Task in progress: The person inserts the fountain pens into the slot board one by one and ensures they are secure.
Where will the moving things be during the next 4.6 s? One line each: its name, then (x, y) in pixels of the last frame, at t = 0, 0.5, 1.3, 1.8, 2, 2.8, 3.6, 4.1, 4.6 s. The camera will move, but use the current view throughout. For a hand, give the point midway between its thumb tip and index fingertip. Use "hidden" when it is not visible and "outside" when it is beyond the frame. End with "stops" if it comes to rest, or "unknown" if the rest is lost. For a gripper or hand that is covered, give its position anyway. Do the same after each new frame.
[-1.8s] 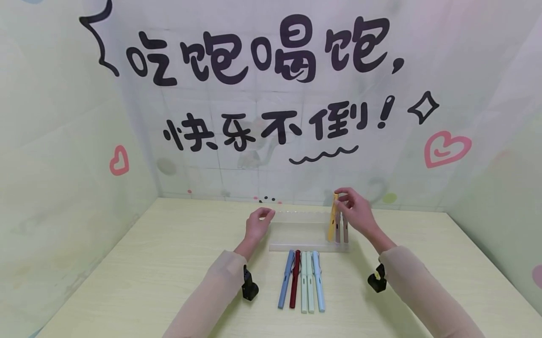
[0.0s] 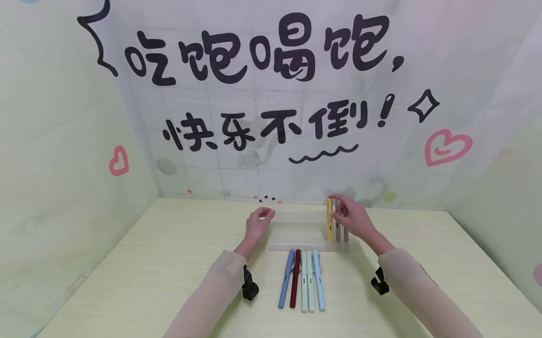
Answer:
right hand: (322, 205) (322, 204) (323, 204) (323, 204) (323, 204) (336, 204) (335, 219) (329, 230) (321, 244)

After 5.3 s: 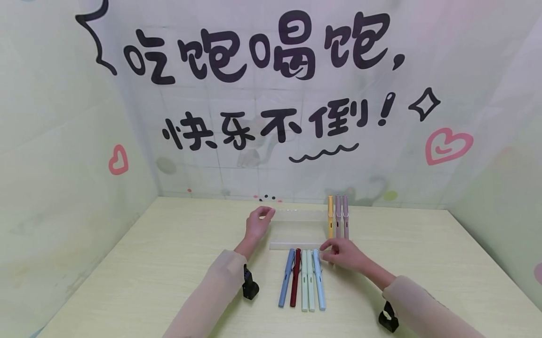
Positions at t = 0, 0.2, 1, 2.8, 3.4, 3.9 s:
light blue fountain pen: (319, 280) (320, 280) (325, 281) (328, 280) (329, 273) (329, 267)
right hand: (313, 254) (310, 254) (310, 257) (310, 251) (313, 244) (314, 236)

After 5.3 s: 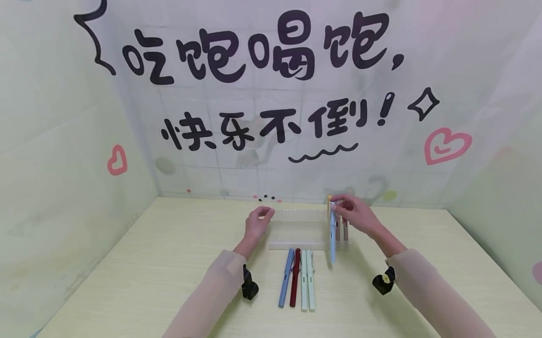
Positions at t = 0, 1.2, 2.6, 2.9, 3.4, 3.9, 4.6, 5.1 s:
light blue fountain pen: (333, 235) (328, 217) (325, 221) stops
right hand: (323, 204) (322, 192) (317, 200) stops

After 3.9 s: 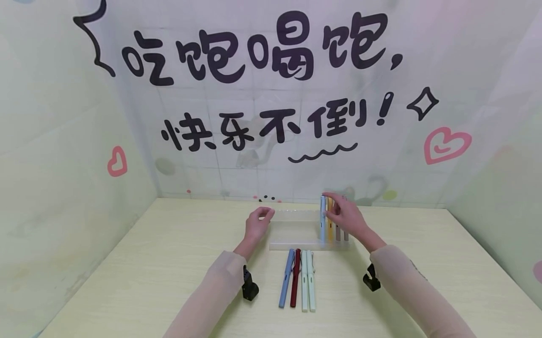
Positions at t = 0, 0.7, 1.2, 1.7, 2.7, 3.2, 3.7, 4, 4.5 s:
right hand: (316, 203) (315, 203) (315, 203) (317, 205) (313, 237) (311, 243) (309, 249) (307, 254) (304, 256)

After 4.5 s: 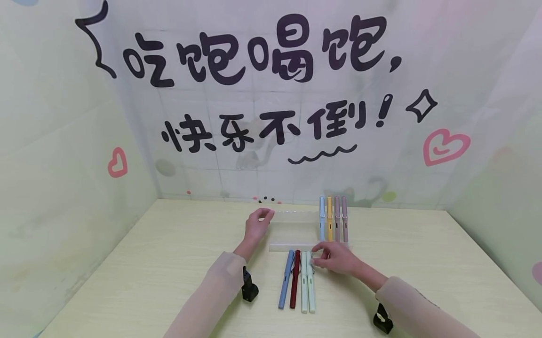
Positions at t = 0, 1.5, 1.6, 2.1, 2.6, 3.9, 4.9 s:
pale green fountain pen: (310, 281) (325, 283) (325, 283) (325, 279) (325, 280) (322, 271) (318, 259)
right hand: (304, 257) (303, 262) (303, 262) (301, 261) (302, 258) (305, 243) (306, 231)

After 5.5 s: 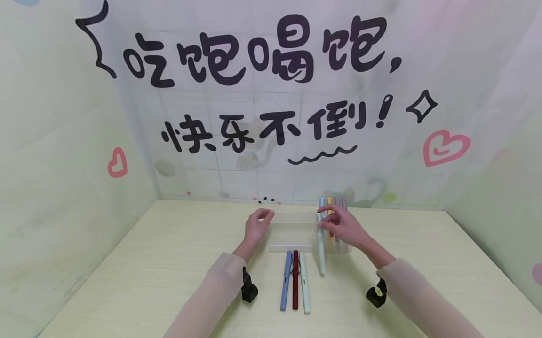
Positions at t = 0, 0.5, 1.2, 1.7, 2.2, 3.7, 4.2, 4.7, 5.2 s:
pale green fountain pen: (321, 244) (321, 233) (320, 221) (318, 218) stops
right hand: (311, 217) (313, 205) (314, 198) (314, 199) (313, 202) (307, 204) stops

